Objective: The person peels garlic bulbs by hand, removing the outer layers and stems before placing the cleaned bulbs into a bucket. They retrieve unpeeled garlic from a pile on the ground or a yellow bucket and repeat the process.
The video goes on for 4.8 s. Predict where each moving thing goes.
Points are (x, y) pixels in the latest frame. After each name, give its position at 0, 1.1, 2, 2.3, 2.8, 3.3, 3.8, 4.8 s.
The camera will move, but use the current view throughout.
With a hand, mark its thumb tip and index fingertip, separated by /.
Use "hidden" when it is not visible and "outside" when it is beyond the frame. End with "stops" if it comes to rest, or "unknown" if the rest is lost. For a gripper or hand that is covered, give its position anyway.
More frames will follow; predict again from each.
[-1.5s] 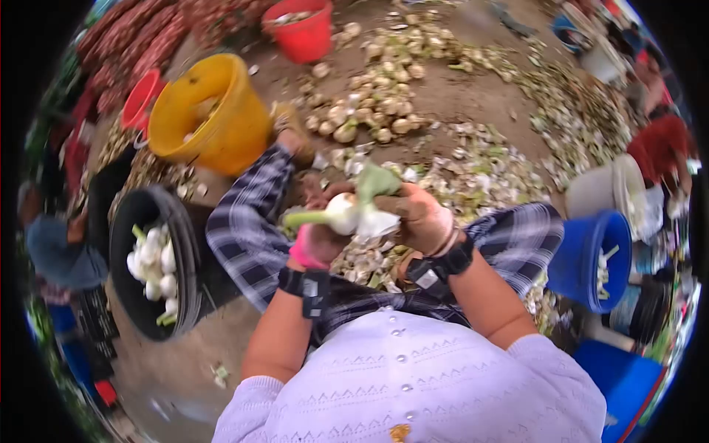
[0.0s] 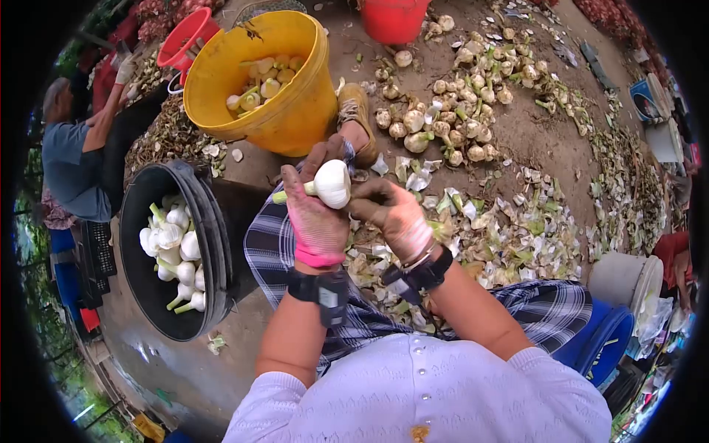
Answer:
garlic bulb with green stem: hidden (420, 235) (447, 256) (418, 290) (413, 275) (406, 270) (405, 269) (340, 213)
left hand: (276, 168)/(317, 144) (437, 252)/(407, 205) (441, 291)/(439, 238) (427, 309)/(427, 252) (405, 266)/(414, 232) (393, 264)/(400, 228) (394, 253)/(404, 237) (308, 191)/(325, 180)
right hand: (361, 214)/(362, 194) (437, 235)/(446, 196) (481, 257)/(477, 243) (484, 232)/(486, 210) (464, 294)/(459, 247) (449, 271)/(455, 240) (456, 268)/(462, 244) (448, 203)/(448, 198)

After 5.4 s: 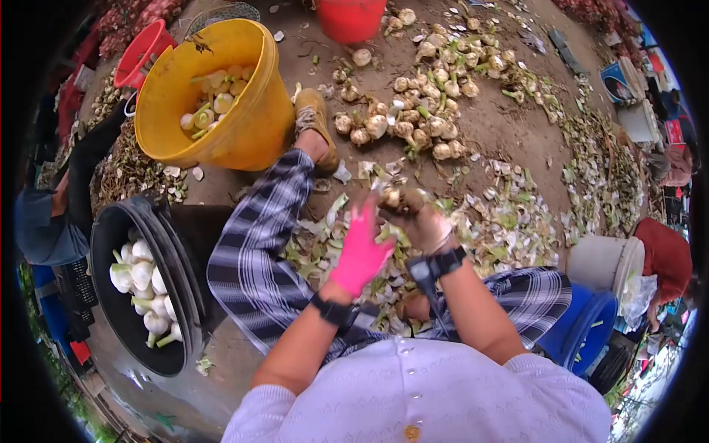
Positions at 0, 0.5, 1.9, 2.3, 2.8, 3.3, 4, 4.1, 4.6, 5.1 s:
small garlic bulb: (392, 199) (403, 279) (396, 303) (398, 301) (358, 282) (398, 311) (376, 304) (380, 300) (217, 50) hidden
garlic bulb with thin green stem: (441, 151) (441, 151) (441, 151) (441, 151) (441, 151) (441, 151) (441, 151) (441, 151) (441, 151) (396, 199)
left hand: (386, 234)/(369, 195) (416, 300)/(405, 257) (407, 314)/(405, 271) (399, 313)/(399, 281) (355, 289)/(348, 265) (394, 323)/(409, 277) (366, 298)/(367, 258) (373, 294)/(365, 254) (261, 126)/(302, 115) (407, 221)/(398, 179)
right hand: (408, 190)/(398, 191) (432, 287)/(419, 267) (437, 294)/(429, 273) (419, 306)/(413, 286) (436, 300)/(424, 284) (402, 299)/(405, 283) (416, 285)/(409, 264) (408, 300)/(402, 271) (445, 163)/(448, 153) (424, 208)/(414, 184)

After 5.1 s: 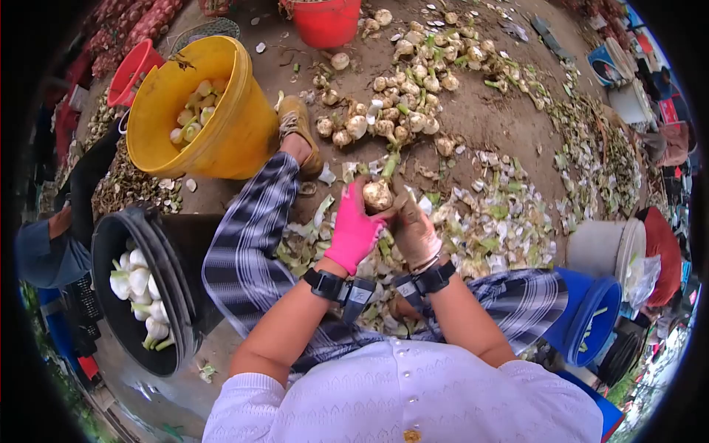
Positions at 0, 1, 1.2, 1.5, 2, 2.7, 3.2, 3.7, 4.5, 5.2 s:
garlic bulb with thin green stem: (378, 196) (350, 255) (345, 258) (351, 259) (357, 259) hidden hidden hidden hidden hidden
garlic bulb with green stem: hidden hidden hidden hidden hidden (404, 130) (393, 261) (369, 294) (350, 290) hidden
left hand: (383, 215)/(369, 173) (366, 308)/(370, 271) (329, 278)/(355, 253) (335, 266)/(345, 245) (351, 274)/(363, 241) (237, 236)/(217, 201) (403, 281)/(378, 231) (387, 310)/(358, 255) (324, 261)/(356, 252) (142, 374)/(115, 333)
right hand: (397, 200)/(388, 178) (402, 286)/(392, 271) (413, 260)/(407, 228) (390, 282)/(386, 257) (378, 249)/(370, 240) (404, 124)/(407, 114) (410, 247)/(408, 220) (405, 298)/(400, 283) (435, 272)/(415, 256) (489, 211)/(445, 199)

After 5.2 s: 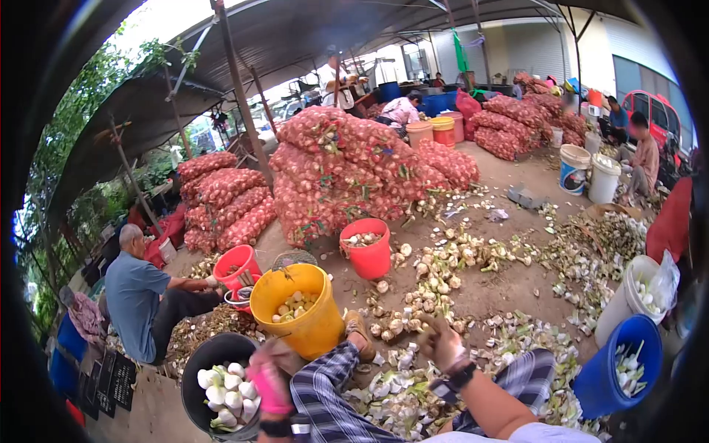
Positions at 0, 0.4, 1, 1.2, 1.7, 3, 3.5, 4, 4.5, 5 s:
thin pink stick: hidden hidden hidden hidden hidden (613, 111) (606, 189) hidden hidden hidden
left hand: (271, 355)/(266, 339) (402, 339)/(414, 335) (391, 322)/(389, 296) (398, 308)/(403, 304) (425, 302)/(429, 299) (420, 304)/(422, 307) (445, 303)/(445, 308) (501, 349)/(502, 349) (554, 338)/(553, 341) (562, 346)/(564, 352)
right hand: (439, 318)/(419, 321) (476, 311)/(459, 298) (491, 267)/(492, 262) (497, 234)/(505, 227) (530, 183)/(532, 181) (597, 155)/(600, 152) (589, 220)/(586, 219) (599, 421)/(596, 420) unknown

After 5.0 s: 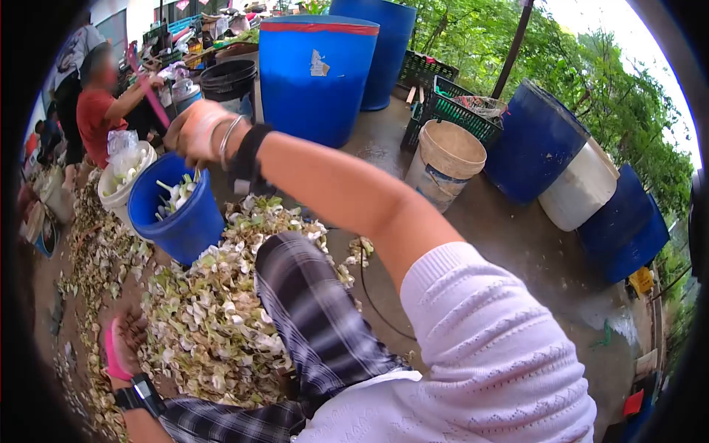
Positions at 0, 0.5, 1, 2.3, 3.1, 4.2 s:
thin pink stick: (156, 105) (170, 132) (250, 55) (230, 53) (215, 48) hidden
left hand: (117, 313)/(129, 305) (147, 330)/(152, 324) (151, 260)/(155, 264) (167, 213)/(170, 221) (166, 211)/(168, 220) outside
right hand: (181, 150)/(172, 151) (168, 174)/(172, 181) (221, 143)/(223, 149) (222, 99)/(219, 102) (217, 93)/(217, 93) (57, 313)/(61, 297)

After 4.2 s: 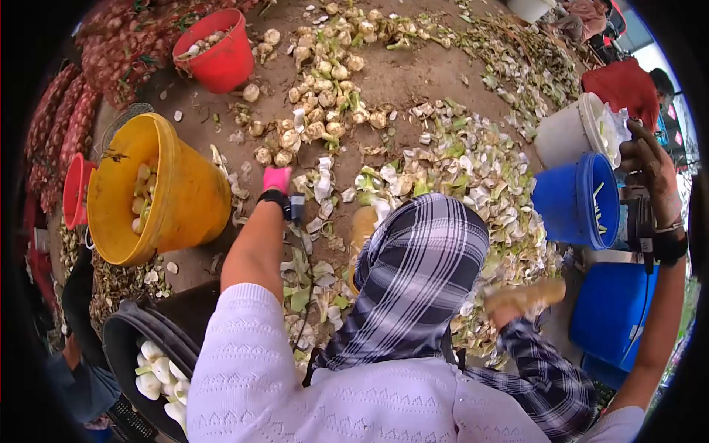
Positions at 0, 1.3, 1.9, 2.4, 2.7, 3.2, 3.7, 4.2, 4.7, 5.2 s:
garlic bulb with green stem: hidden (540, 166) (502, 210) (417, 224) (382, 273) (300, 345) (116, 267) hidden hidden hidden
garlic bulb with short stem: hidden hidden hidden (282, 161) (282, 161) (282, 161) (282, 161) (284, 181) (366, 244) (404, 268)
left hand: (288, 168)/(274, 168) (536, 186)/(525, 90) (477, 229)/(462, 175) (398, 224)/(385, 201) (364, 276)/(366, 241) (277, 338)/(254, 308) (88, 282)/(107, 238) (276, 213)/(247, 196) (384, 267)/(333, 237) (440, 309)/(380, 263)
right hand: (643, 144)/(630, 130) (570, 176)/(543, 115) (550, 199)/(532, 178) (471, 196)/(449, 183) (439, 210)/(426, 203) (348, 313)/(344, 295) (332, 252)/(321, 238) (280, 181)/(279, 167) (374, 245)/(367, 223) (439, 253)/(430, 238)

